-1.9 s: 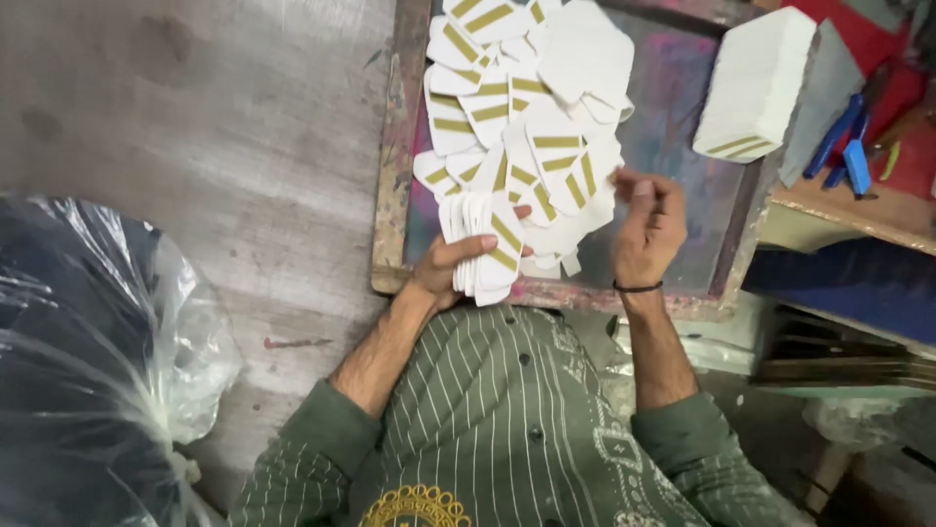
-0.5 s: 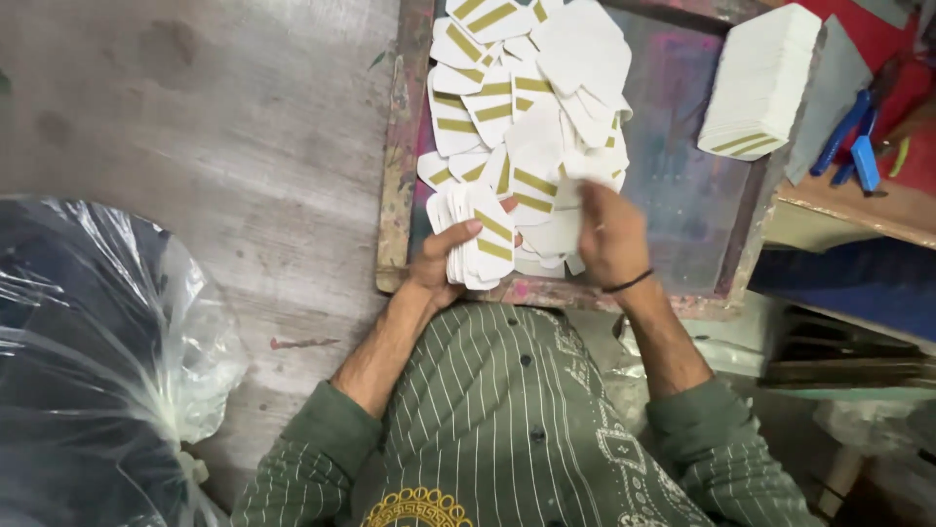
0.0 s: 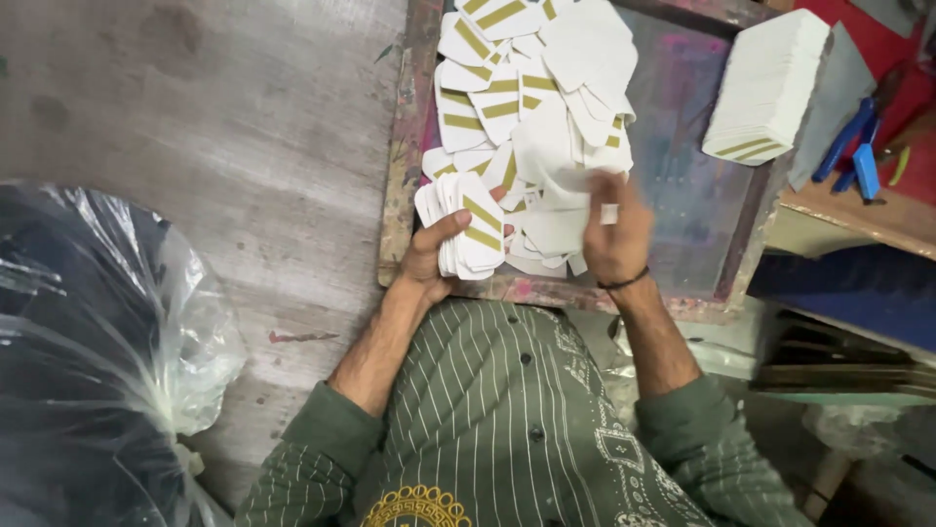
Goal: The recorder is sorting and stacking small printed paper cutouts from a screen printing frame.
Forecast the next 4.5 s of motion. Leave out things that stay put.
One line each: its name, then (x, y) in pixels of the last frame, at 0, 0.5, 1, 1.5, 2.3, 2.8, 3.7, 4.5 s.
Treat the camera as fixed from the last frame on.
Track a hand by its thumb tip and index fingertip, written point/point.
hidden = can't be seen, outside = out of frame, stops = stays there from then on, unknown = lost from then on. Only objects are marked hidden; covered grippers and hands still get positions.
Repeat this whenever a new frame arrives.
stack of white gold-striped cutouts: (462, 224) (475, 223) (533, 226) (648, 228) (682, 227) (726, 208) (717, 224) hidden
loose pile of gold-striped cutouts: (532, 120) (532, 120) (532, 120) (532, 120) (532, 120) (532, 120) (502, 167) (507, 136)
left hand: (465, 218)/(495, 192) (485, 226)/(504, 189) (555, 256)/(544, 178) (605, 252)/(645, 175) (645, 252)/(670, 178) (694, 235)/(703, 167) (497, 197)/(469, 114) (524, 198)/(476, 124)
right hand: (565, 204)/(563, 190) (533, 177)/(568, 139) (576, 246)/(581, 181) (640, 258)/(665, 209) (676, 253)/(708, 202) (717, 231)/(737, 186) (591, 150)/(541, 63) (591, 175)/(593, 160)

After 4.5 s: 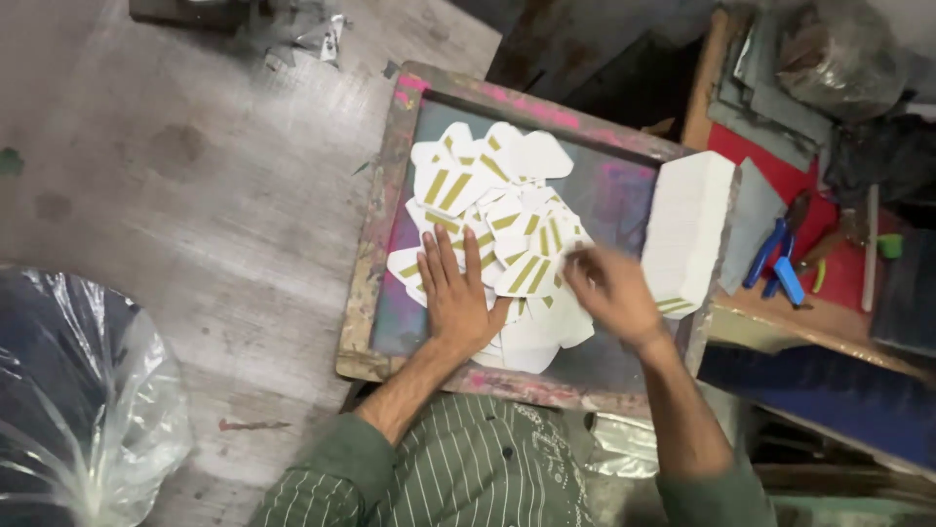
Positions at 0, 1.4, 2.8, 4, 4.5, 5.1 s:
stack of white gold-striped cutouts: hidden (477, 342) (475, 328) (463, 360) (471, 372) (517, 381)
left hand: (513, 293)/(467, 232) (500, 337)/(480, 301) (491, 323)/(491, 281) (475, 339)/(478, 317) (483, 355)/(476, 322) (524, 396)/(509, 343)
right hand: (567, 270)/(568, 258) (575, 310)/(574, 293) (548, 345)/(529, 318) (522, 366)/(556, 334) (533, 367)/(544, 334) (522, 392)/(513, 349)

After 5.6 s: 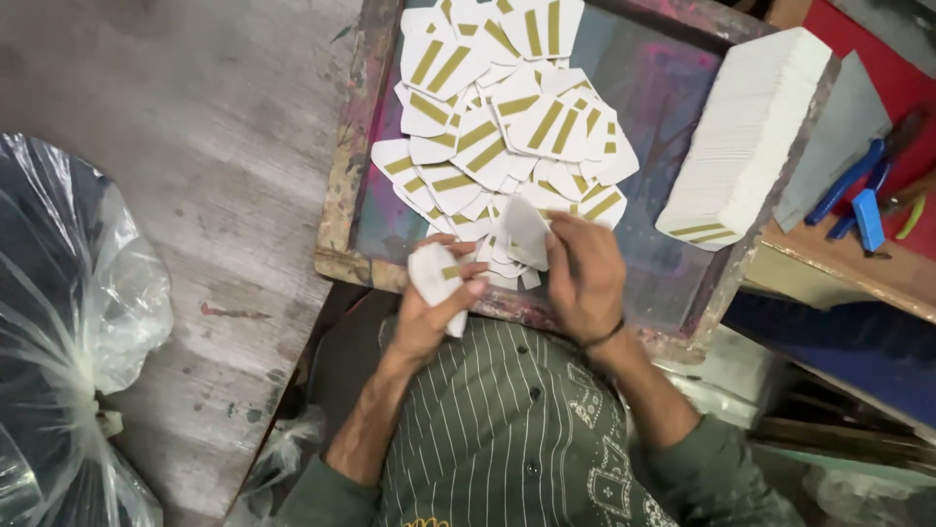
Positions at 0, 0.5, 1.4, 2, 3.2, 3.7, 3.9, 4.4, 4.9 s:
stack of white gold-striped cutouts: (439, 285) (461, 287) (452, 280) (481, 263) (432, 290) (413, 285) (430, 282) (424, 282) (442, 286)
fanned handful of gold-striped cutouts: hidden hidden hidden hidden hidden (527, 235) (525, 230) (616, 267) (530, 199)
left hand: (473, 288)/(452, 239) (480, 271)/(480, 240) (456, 260)/(467, 242) (489, 250)/(505, 236) (453, 276)/(451, 238) (431, 279)/(433, 246) (446, 270)/(446, 243) (440, 266)/(437, 240) (464, 275)/(458, 238)
right hand: (553, 239)/(554, 223) (490, 321)/(490, 307) (476, 349)/(471, 295) (522, 299)/(515, 272) (486, 302)/(476, 274) (567, 230)/(582, 217) (518, 244)/(529, 233) (668, 303)/(667, 249) (555, 249)/(570, 215)

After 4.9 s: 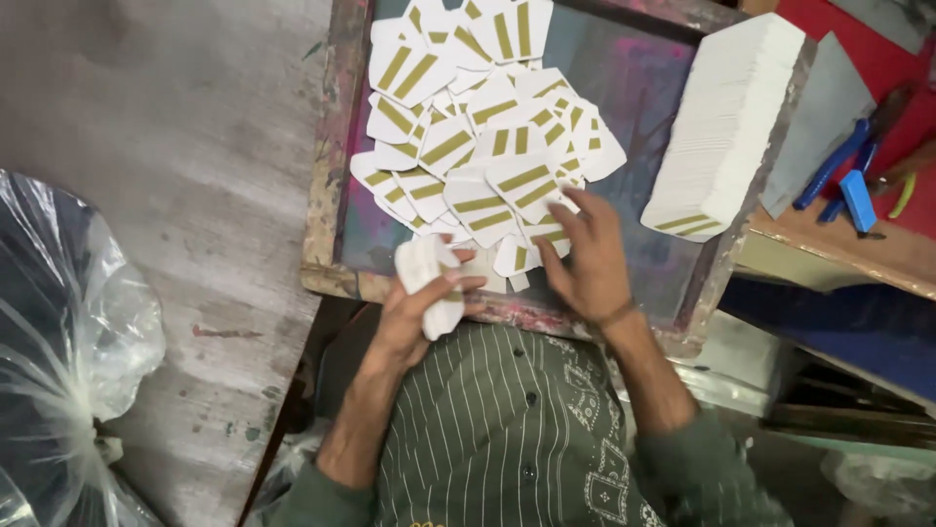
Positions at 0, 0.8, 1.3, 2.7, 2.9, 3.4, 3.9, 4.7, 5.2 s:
stack of white gold-striped cutouts: (430, 283) (436, 269) (424, 264) (422, 250) (428, 237) (426, 257) (425, 255) (476, 249) (457, 249)
left hand: (450, 270)/(445, 233) (451, 265)/(443, 221) (440, 251)/(438, 212) (437, 244)/(433, 208) (439, 234)/(447, 193) (448, 253)/(440, 209) (439, 246)/(431, 209) (506, 277)/(486, 216) (479, 255)/(478, 211)
right hand: (542, 241)/(555, 205) (494, 267)/(491, 259) (476, 279)/(472, 261) (496, 229)/(500, 201) (550, 193)/(546, 188) (503, 268)/(485, 246) (517, 231)/(504, 191) (514, 264)/(510, 254) (526, 241)/(521, 226)

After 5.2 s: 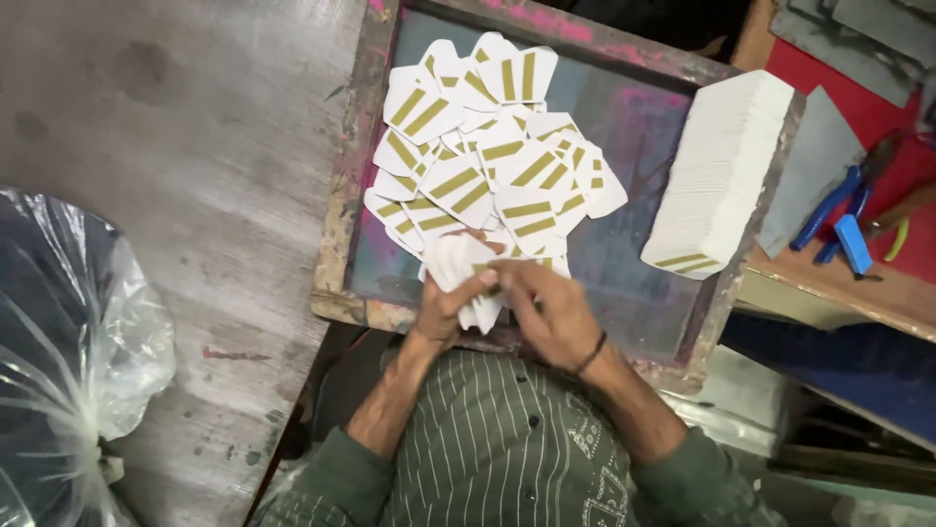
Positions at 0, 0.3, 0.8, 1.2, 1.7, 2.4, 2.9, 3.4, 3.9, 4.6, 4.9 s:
stack of white gold-striped cutouts: (465, 277) (473, 269) (435, 280) (429, 285) (460, 277) (461, 293) (466, 300) (461, 281) (446, 288) (463, 282) (478, 286)
left hand: (486, 282)/(486, 242) (479, 267)/(497, 229) (462, 281)/(443, 235) (456, 287)/(440, 241) (481, 287)/(467, 246) (464, 286)/(479, 249) (465, 297)/(488, 259) (482, 290)/(476, 245) (463, 287)/(456, 247) (481, 292)/(466, 241) (489, 280)/(490, 231)
right hand: (531, 271)/(525, 256) (553, 223)/(551, 212) (534, 267)/(522, 236) (544, 298)/(528, 279) (527, 273)/(525, 261) (529, 267)/(528, 244) (534, 271)/(531, 246) (526, 291)/(523, 275) (520, 246)/(521, 228) (552, 274)/(547, 264) (558, 244)/(558, 226)

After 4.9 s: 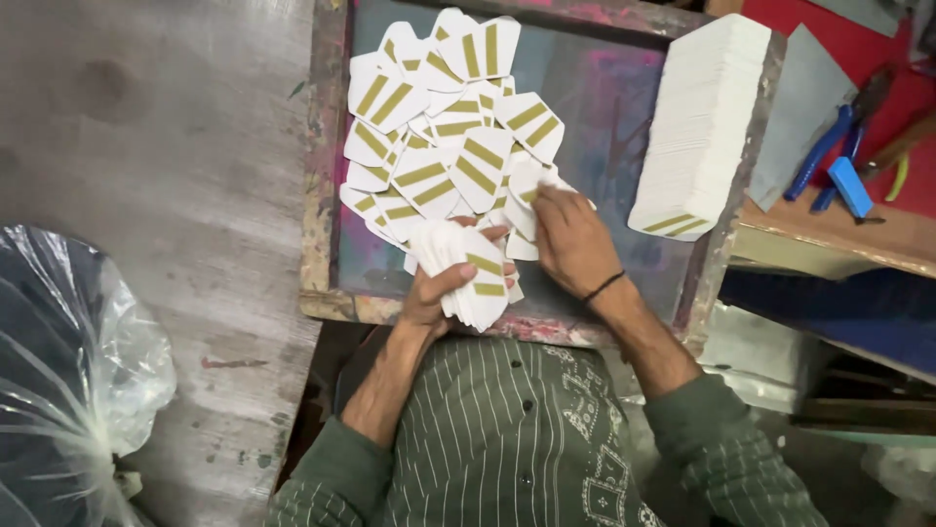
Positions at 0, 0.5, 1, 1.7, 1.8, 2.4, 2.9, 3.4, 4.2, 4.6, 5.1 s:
stack of white gold-striped cutouts: (462, 271) (459, 270) (459, 269) (454, 266) (449, 267) (571, 260) (551, 251) (558, 250) (661, 255) (670, 251) (670, 251)
left hand: (471, 263)/(470, 214) (479, 267)/(466, 220) (482, 269)/(467, 218) (470, 269)/(460, 217) (443, 261)/(461, 220) (545, 300)/(512, 199) (556, 303)/(545, 209) (556, 291)/(555, 211) (627, 306)/(616, 225) (450, 273)/(428, 228) (421, 260)/(384, 193)
right hand: (538, 220)/(537, 201) (558, 227)/(574, 213) (506, 293)/(502, 282) (513, 260)/(507, 240) (521, 246)/(530, 208) (604, 305)/(609, 234) (577, 299)/(588, 221) (580, 290)/(598, 229) (664, 286)/(721, 208) (551, 153)/(549, 125) (467, 226)/(468, 213)

